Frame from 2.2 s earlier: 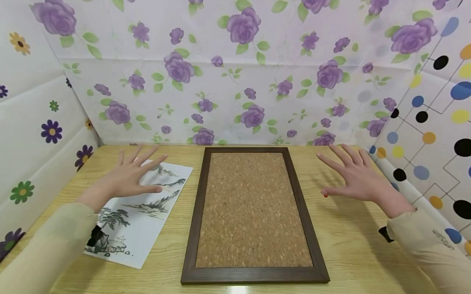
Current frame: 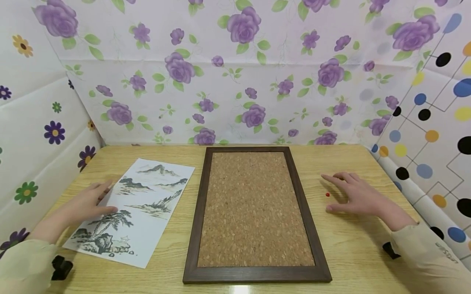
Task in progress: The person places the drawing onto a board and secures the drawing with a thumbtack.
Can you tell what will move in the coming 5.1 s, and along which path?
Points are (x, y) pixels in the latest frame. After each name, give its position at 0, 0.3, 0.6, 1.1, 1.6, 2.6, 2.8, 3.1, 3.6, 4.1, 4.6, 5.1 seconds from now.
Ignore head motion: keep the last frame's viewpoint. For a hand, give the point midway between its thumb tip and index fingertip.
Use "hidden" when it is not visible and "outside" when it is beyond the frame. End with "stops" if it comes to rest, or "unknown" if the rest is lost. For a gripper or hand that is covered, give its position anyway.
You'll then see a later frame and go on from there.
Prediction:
landscape ink drawing on white paper: (138, 206) (137, 206) (137, 206) (138, 206) (141, 205) (145, 187) (147, 183) (159, 173) (186, 170) (207, 175) (221, 180) (234, 184)
left hand: (118, 192) (115, 197) (115, 200) (108, 201) (106, 202) (106, 190) (108, 186) (122, 179) (150, 176) (171, 181) (184, 184) (196, 186)

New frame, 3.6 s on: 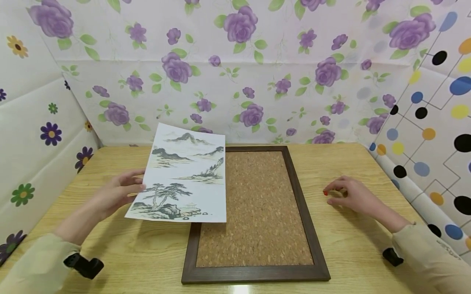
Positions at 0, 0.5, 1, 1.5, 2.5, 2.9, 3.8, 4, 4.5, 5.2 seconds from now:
landscape ink drawing on white paper: (184, 171) (205, 175) (219, 180) (232, 183) (240, 196) (244, 198) (249, 197) stops
red thumbtack: (325, 194) (325, 194) (325, 194) (325, 194) (325, 194) (325, 194) (325, 194) (324, 193) (315, 179) (289, 163)
left hand: (148, 177) (169, 181) (182, 185) (194, 186) (202, 192) (205, 192) (211, 192) stops
right hand: (320, 195) (320, 195) (320, 195) (320, 195) (320, 194) (320, 194) (320, 193) (319, 192) (311, 179) (285, 163)

